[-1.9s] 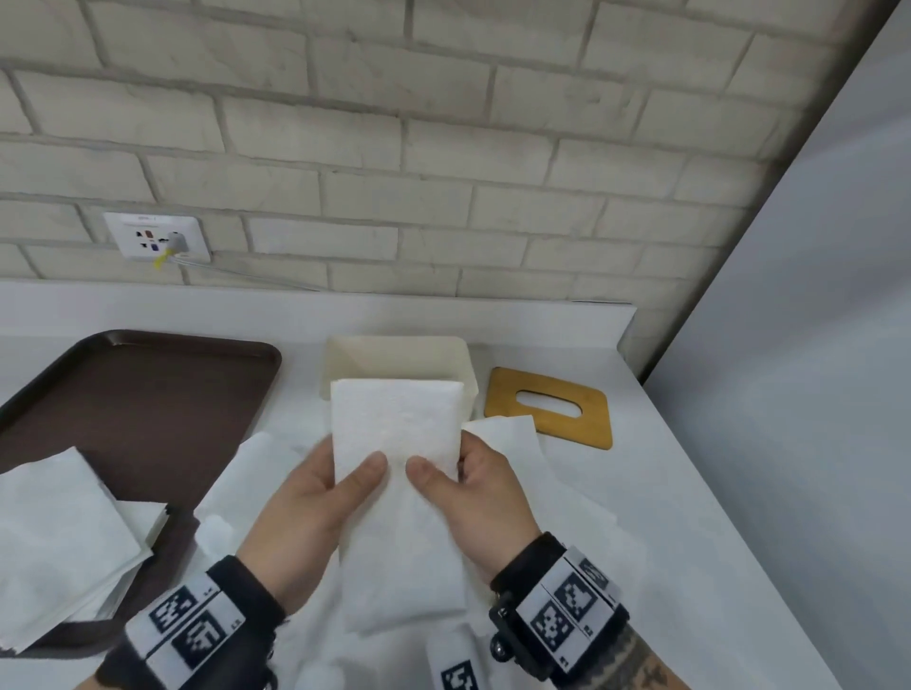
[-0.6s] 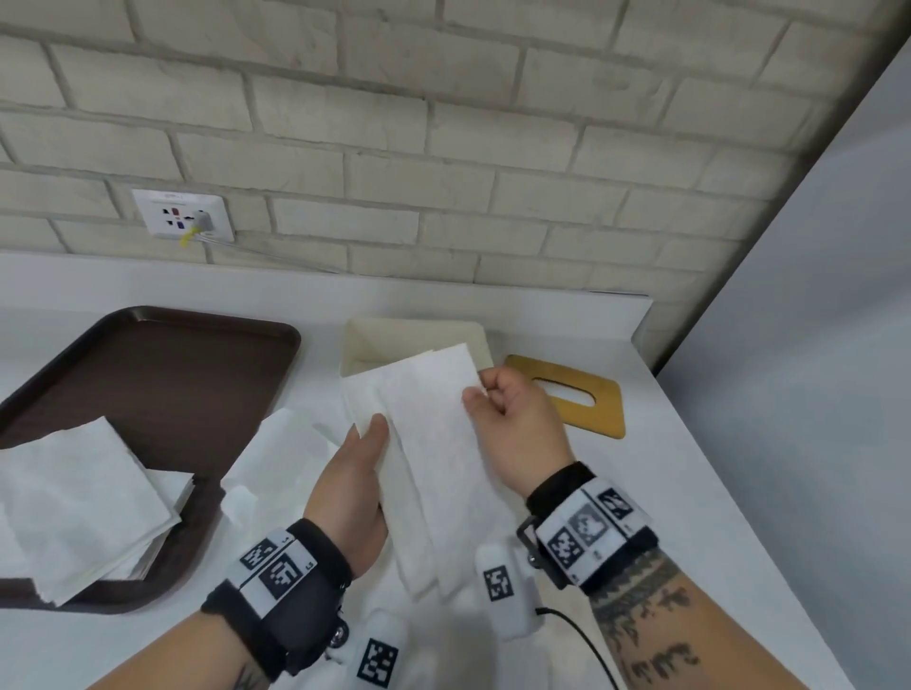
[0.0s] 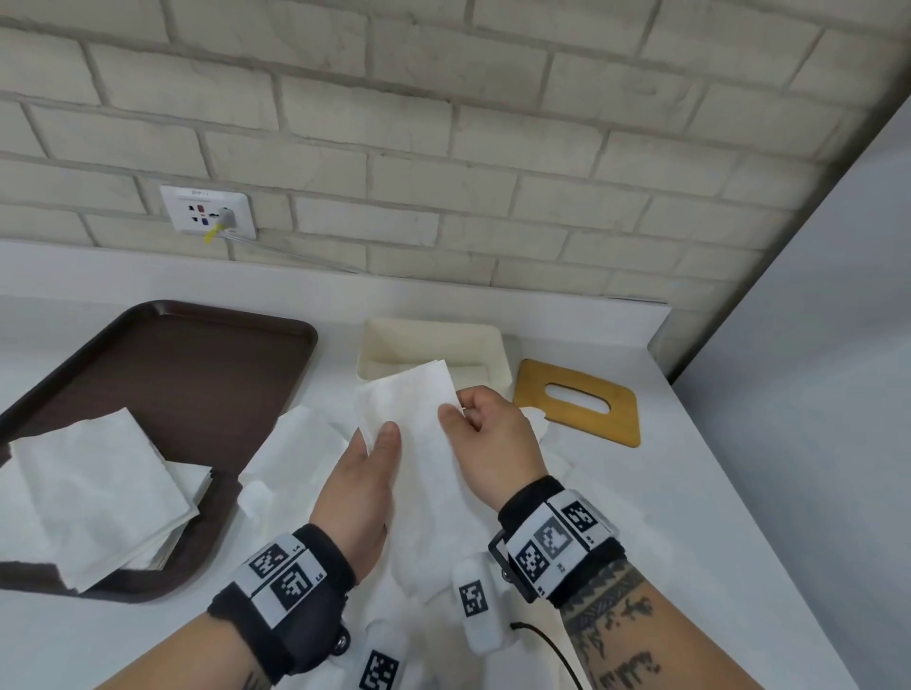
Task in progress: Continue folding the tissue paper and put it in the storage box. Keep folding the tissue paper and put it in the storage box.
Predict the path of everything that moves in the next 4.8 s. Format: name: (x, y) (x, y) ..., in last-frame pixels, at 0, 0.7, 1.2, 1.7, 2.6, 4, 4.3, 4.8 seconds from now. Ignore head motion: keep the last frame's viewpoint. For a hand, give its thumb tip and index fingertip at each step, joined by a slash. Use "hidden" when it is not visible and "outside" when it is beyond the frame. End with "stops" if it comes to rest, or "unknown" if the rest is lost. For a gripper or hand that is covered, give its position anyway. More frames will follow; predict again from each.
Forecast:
white folded tissue stack: (424, 477) (445, 501) (453, 486) (453, 386) (407, 366) hidden (440, 383) (440, 383)
white folded tissue stack: hidden hidden hidden hidden hidden (433, 473) (378, 453) (292, 480)
left hand: (390, 420)/(414, 413) (391, 503)/(380, 443) (399, 471)/(406, 453) (361, 458)/(362, 445) (399, 486)/(400, 475) (427, 403)/(424, 379) (356, 385)/(375, 398) (264, 416)/(290, 421)
right hand: (443, 402)/(445, 402) (496, 514)/(506, 487) (492, 468)/(507, 408) (483, 381)/(480, 378) (416, 361)/(422, 350) (456, 433)/(449, 420) (464, 514)/(473, 513) (409, 530)/(417, 535)

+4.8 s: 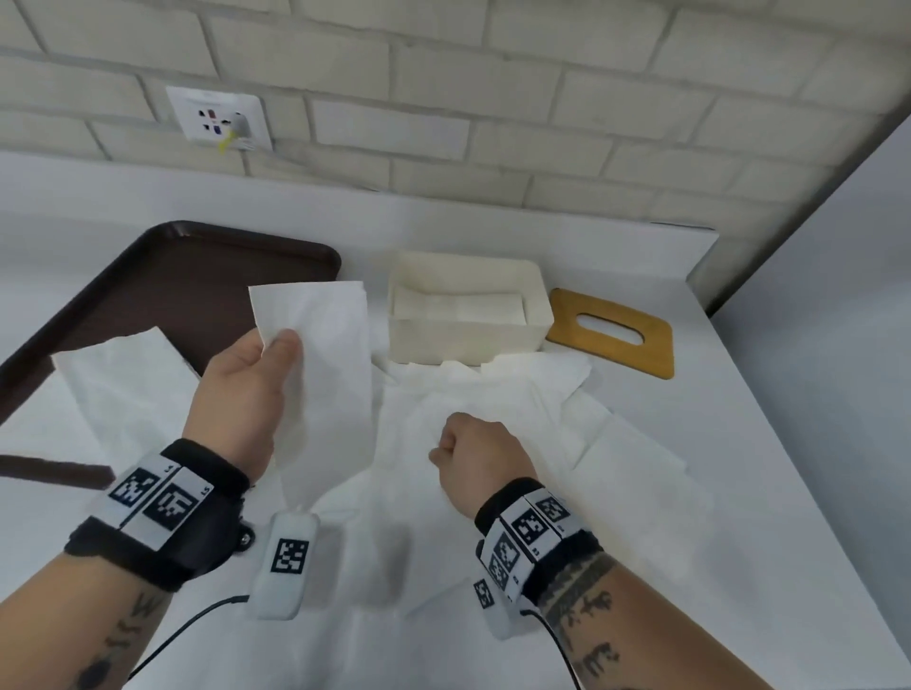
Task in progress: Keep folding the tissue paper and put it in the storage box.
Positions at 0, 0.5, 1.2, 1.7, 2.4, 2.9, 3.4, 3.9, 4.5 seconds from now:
white folded tissue stack: (325, 391) (289, 402) (312, 406) (459, 388) (416, 381) (458, 416) (469, 414) (538, 354) (340, 387)
white tissue sheet: (441, 491) (412, 483) (499, 437) hidden hidden hidden hidden hidden hidden
left hand: (293, 328)/(319, 333) (265, 336)/(291, 341) (286, 341)/(313, 340) (400, 322)/(450, 330) (370, 314)/(412, 313) (389, 420)/(386, 385) (389, 394)/(398, 396) (549, 324)/(492, 278) (312, 337)/(330, 343)
right hand: (438, 447)/(447, 452) (419, 443)/(435, 448) (530, 392)/(520, 400) (498, 341)/(489, 339) (437, 366)/(471, 326) (527, 433)/(532, 421) (527, 433)/(541, 412) (546, 336)/(540, 331) (529, 445)/(541, 446)

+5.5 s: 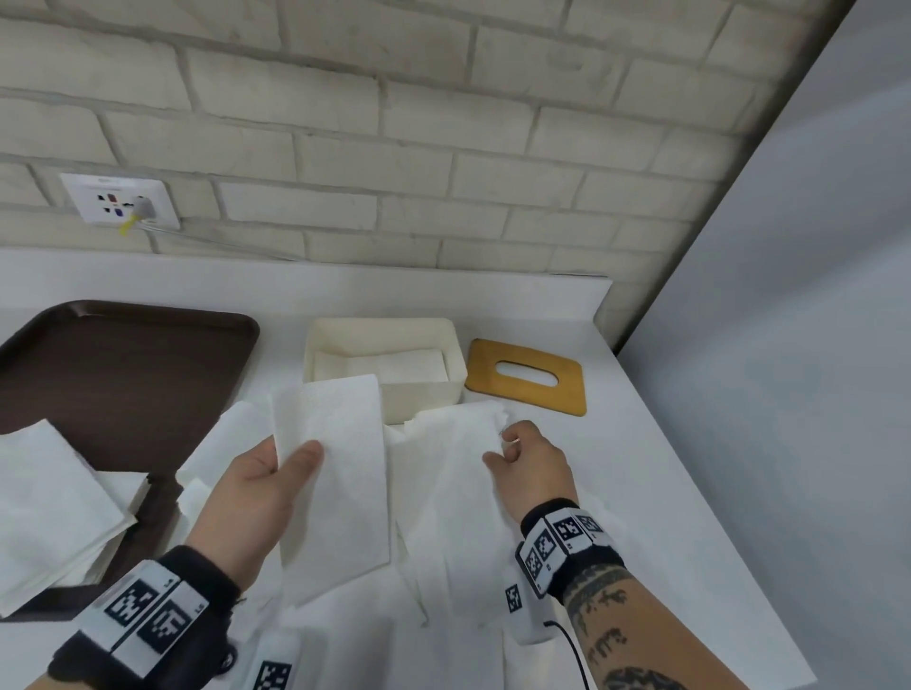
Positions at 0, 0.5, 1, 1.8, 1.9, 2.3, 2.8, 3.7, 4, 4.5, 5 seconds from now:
white folded tissue stack: (336, 484) (339, 483) (332, 465) (350, 453) (376, 454) (371, 459) (387, 429) (390, 462) (383, 414) (301, 464) (305, 450)
white tissue sheet: (473, 505) (473, 504) (469, 493) (397, 452) hidden hidden hidden hidden hidden hidden hidden
left hand: (312, 444)/(330, 459) (314, 447)/(335, 459) (308, 430)/(329, 441) (320, 391)/(356, 388) (330, 398)/(363, 393) (347, 403)/(366, 397) (318, 438)/(315, 414) (339, 436)/(350, 429) (366, 381)/(322, 332) (280, 431)/(283, 421) (283, 424)/(289, 408)
right hand: (492, 449)/(504, 434) (470, 451)/(469, 419) (485, 412)/(484, 417) (409, 367)/(402, 372) (402, 365)/(397, 372) (387, 375)/(397, 357) (447, 445)/(454, 432) (414, 465)/(427, 379) (402, 389)/(403, 381) (475, 484)/(495, 477) (492, 472)/(501, 468)

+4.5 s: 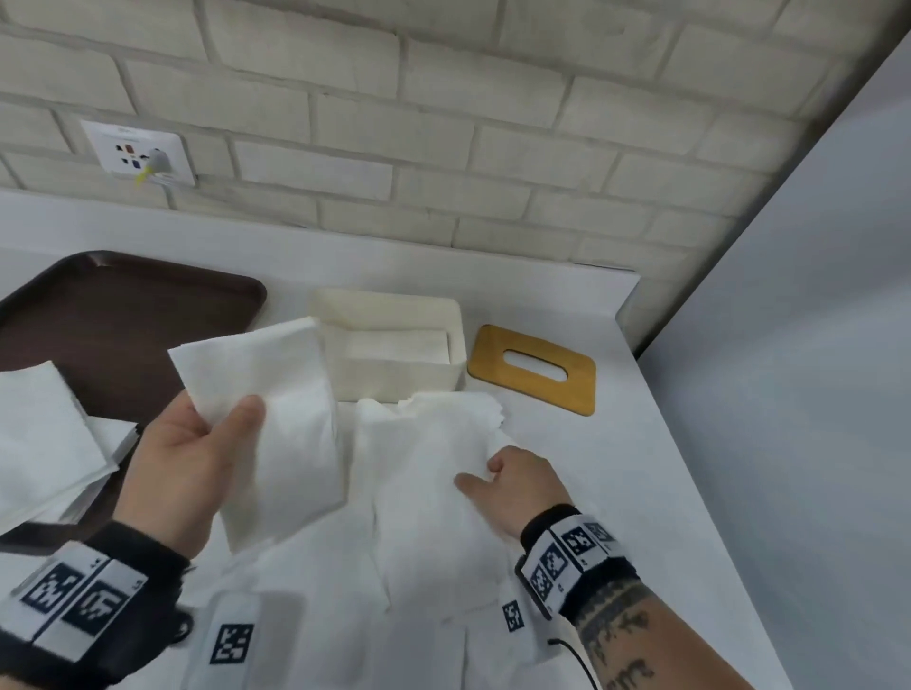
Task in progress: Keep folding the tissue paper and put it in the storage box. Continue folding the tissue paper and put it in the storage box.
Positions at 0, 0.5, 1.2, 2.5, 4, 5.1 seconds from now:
white folded tissue stack: (273, 431) (272, 414) (282, 422) (323, 424) (318, 395) (365, 336)
white tissue sheet: (438, 505) (435, 499) (356, 393) hidden hidden hidden
left hand: (255, 395)/(259, 385) (261, 388)/(268, 372) (286, 392)/(318, 382) (273, 438)/(268, 399) (282, 408)/(280, 398) (320, 464)/(328, 430)
right hand: (459, 473)/(483, 468) (480, 463)/(489, 460) (388, 381)/(383, 355) (413, 439)/(418, 417) (365, 367)/(364, 368) (393, 318)/(408, 314)

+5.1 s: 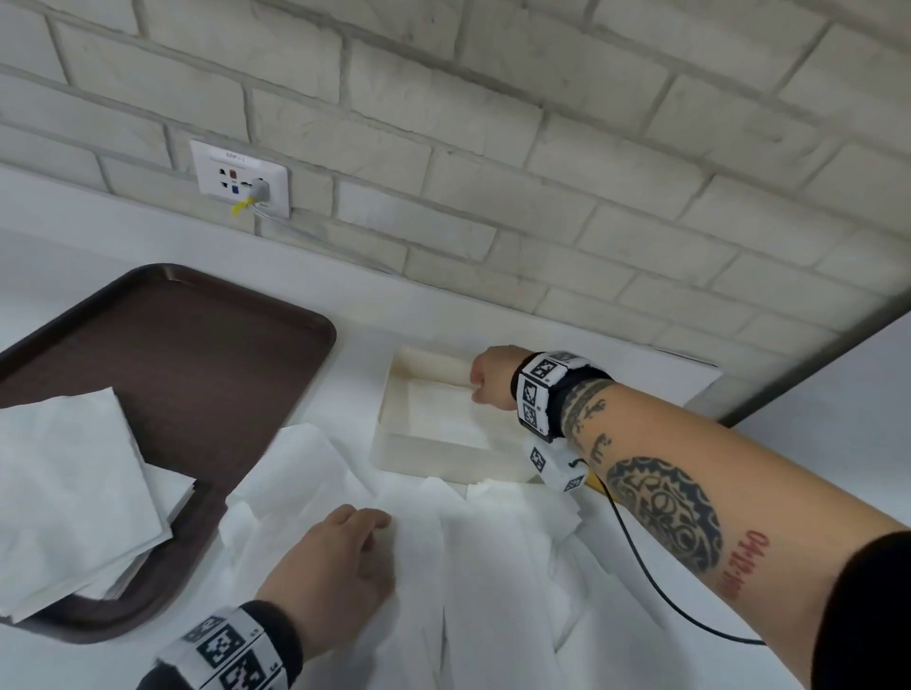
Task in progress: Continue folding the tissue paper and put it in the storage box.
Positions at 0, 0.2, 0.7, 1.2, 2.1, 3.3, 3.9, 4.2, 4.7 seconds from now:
white folded tissue stack: (399, 569) (398, 572) (422, 560) (440, 571) (305, 529) (360, 528) (433, 514) (480, 525) (467, 521)
white tissue sheet: hidden hidden hidden hidden outside (518, 606) (476, 516) hidden hidden
left hand: (390, 562)/(397, 516) (391, 569)/(399, 540) (401, 503)/(404, 506) (427, 528)/(432, 502) (271, 491)/(286, 506) (339, 484)/(361, 500) (406, 439)/(450, 436) (444, 463)/(477, 445) (428, 445)/(467, 441)
right hand: (474, 392)/(486, 385) (455, 401)/(467, 414) (463, 462)/(450, 462) (476, 514)/(474, 516) outside (558, 571)/(558, 559) (525, 465)/(505, 487) (523, 460)/(503, 476) (511, 466)/(522, 450)

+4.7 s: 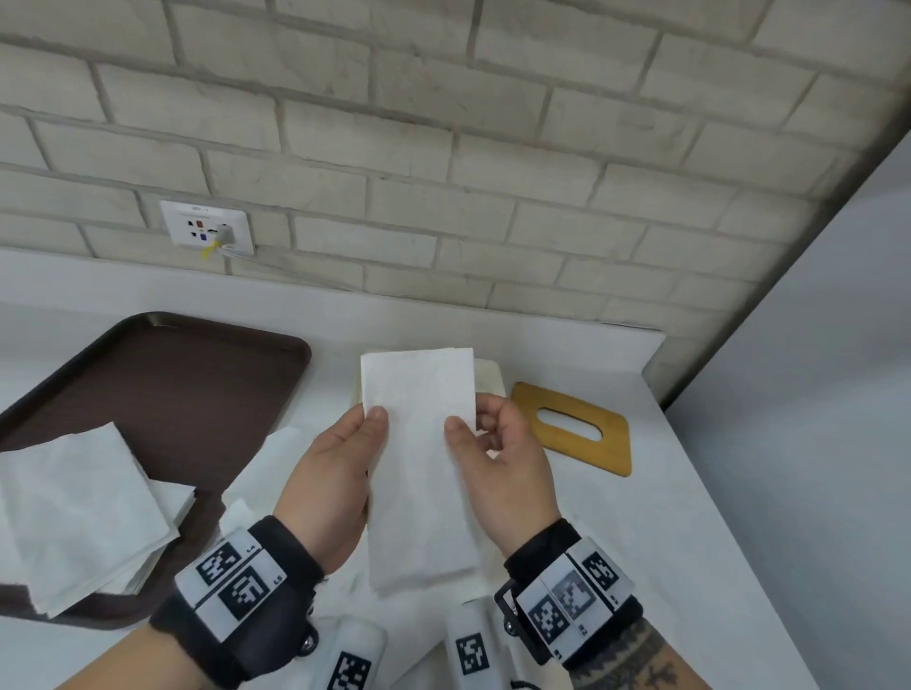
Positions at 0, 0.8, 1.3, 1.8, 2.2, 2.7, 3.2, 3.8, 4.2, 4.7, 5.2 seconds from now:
white folded tissue stack: (420, 467) (327, 491) (313, 531) (399, 503) (383, 480) (411, 471) (420, 499) (332, 497) (325, 486) (352, 433) (396, 462)
white tissue sheet: hidden (421, 500) (430, 495) (478, 426) (447, 444) hidden hidden hidden hidden hidden hidden
white tissue sheet: hidden hidden hidden hidden hidden hidden hidden (435, 583) (462, 524) (445, 483) (438, 477)
left hand: (380, 410)/(414, 404) (304, 438)/(327, 427) (289, 468)/(305, 452) (371, 442)/(392, 432) (372, 412)/(398, 398) (376, 413)/(401, 408) (393, 435)/(416, 425) (295, 441)/(314, 423) (294, 426)/(314, 411) (334, 374)/(357, 369) (396, 401)/(427, 391)
right hand: (450, 417)/(460, 405) (446, 520)/(448, 505) (472, 475)/(466, 476) (516, 438)/(503, 425) (496, 435)/(483, 431) (457, 459)/(447, 459) (439, 491)/(445, 477) (496, 508)/(504, 517) (519, 459)/(521, 469) (482, 399)/(466, 400) (432, 367)/(426, 375)

